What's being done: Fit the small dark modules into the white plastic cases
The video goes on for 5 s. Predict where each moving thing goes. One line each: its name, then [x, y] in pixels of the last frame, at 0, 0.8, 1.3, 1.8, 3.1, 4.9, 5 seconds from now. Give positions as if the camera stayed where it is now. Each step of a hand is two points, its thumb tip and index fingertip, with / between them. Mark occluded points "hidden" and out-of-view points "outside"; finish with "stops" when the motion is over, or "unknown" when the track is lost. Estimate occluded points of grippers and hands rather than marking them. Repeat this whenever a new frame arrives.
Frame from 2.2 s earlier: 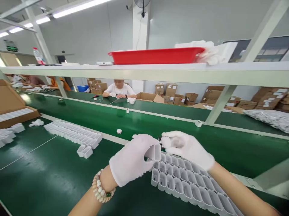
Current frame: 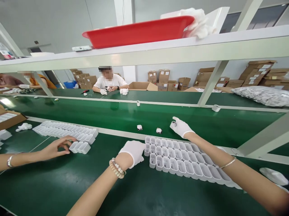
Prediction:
white plastic case: [147, 140] [148, 142] [158, 151] [159, 154] [162, 159] [194, 130] [194, 130]
small dark module with white pad: [159, 130] [169, 128] [174, 150] [172, 156] [169, 157] hidden hidden
small dark module with white pad: [140, 127] [140, 127] [140, 127] [140, 127] [140, 127] [211, 138] [211, 133]
left hand: [141, 161]/[143, 154] [152, 146]/[145, 147] [157, 158]/[163, 141] [152, 156]/[166, 146] [160, 161]/[169, 160] [152, 142]/[149, 136] [155, 145]/[152, 137]
right hand: [170, 124]/[172, 120] [166, 129]/[168, 129] [175, 157]/[171, 141] [174, 164]/[171, 148] [168, 168]/[165, 144] [206, 134]/[206, 134] [205, 133]/[204, 131]

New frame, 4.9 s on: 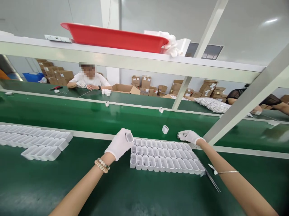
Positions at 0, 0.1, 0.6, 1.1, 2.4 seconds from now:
white plastic case: [129, 137] [132, 138] [143, 156] [143, 156] [142, 159]
small dark module with white pad: [181, 136] [181, 132] [156, 155] [154, 157] [150, 157]
left hand: [133, 143]/[131, 137] [136, 145]/[134, 137] [135, 159]/[148, 145] [133, 156]/[146, 151] [139, 165]/[146, 153]
right hand: [178, 133]/[178, 133] [177, 133]/[176, 131] [155, 164]/[151, 146] [153, 166]/[148, 148] [149, 175]/[155, 138]

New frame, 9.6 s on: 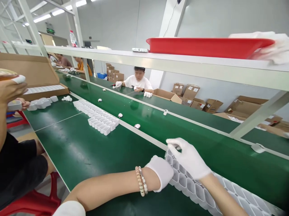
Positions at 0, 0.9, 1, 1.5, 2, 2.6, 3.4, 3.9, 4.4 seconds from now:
white plastic case: [169, 165] [173, 154] [177, 157] [181, 166] [182, 166] [185, 166] [187, 156] [215, 161] [256, 167]
white plastic case: hidden hidden hidden hidden hidden hidden hidden [167, 159] [165, 138]
small dark module with white pad: [137, 126] [186, 148] [201, 162] [208, 171] [204, 171] [206, 168] hidden hidden hidden
left hand: [158, 185]/[163, 180] [166, 158]/[172, 159] [166, 162]/[179, 163] [169, 165]/[188, 160] [169, 165]/[187, 162] [172, 167]/[188, 161] [177, 163]/[184, 146] [163, 168]/[163, 167] [168, 144]/[164, 142]
right hand: [168, 145]/[165, 143] [178, 155]/[178, 141] [193, 174]/[191, 154] [194, 181]/[190, 160] [192, 183]/[188, 161] [190, 179]/[198, 158] [187, 154]/[184, 151] [187, 146]/[190, 144] [161, 134]/[161, 133]

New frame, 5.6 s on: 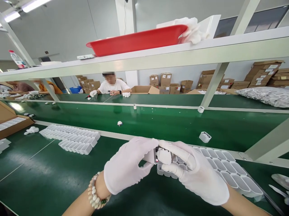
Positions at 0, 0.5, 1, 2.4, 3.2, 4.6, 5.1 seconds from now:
white plastic case: [150, 156] [150, 156] [152, 159] [168, 131] hidden [215, 141] [215, 141]
white plastic case: [154, 145] [154, 145] [154, 145] [154, 145] [143, 138] [151, 153] [151, 152]
small dark module with white pad: [120, 123] [120, 123] [120, 123] [120, 123] [146, 127] [158, 152] [156, 152]
left hand: [147, 159]/[162, 146] [147, 159]/[160, 146] [148, 161]/[163, 146] [154, 155]/[153, 137] [144, 145]/[147, 135] [146, 157]/[157, 143] [149, 157]/[158, 142]
right hand: [162, 161]/[155, 145] [162, 161]/[157, 145] [159, 165]/[152, 151] [166, 129]/[166, 127] [151, 132]/[151, 125] [163, 160]/[154, 155] [154, 163]/[152, 151]

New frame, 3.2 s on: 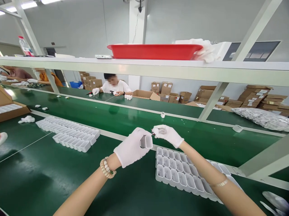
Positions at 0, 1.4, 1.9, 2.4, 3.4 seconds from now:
white plastic case: [147, 142] [156, 157] [156, 156] [161, 160] [165, 162]
small dark module with white pad: [155, 131] [180, 154] [181, 154] hidden [193, 173]
left hand: [146, 149]/[150, 139] [149, 161]/[163, 147] [153, 161]/[165, 147] [158, 162]/[162, 143] [158, 168]/[167, 149]
right hand: [152, 136]/[153, 130] [166, 166]/[158, 160] [158, 167]/[156, 156] unknown

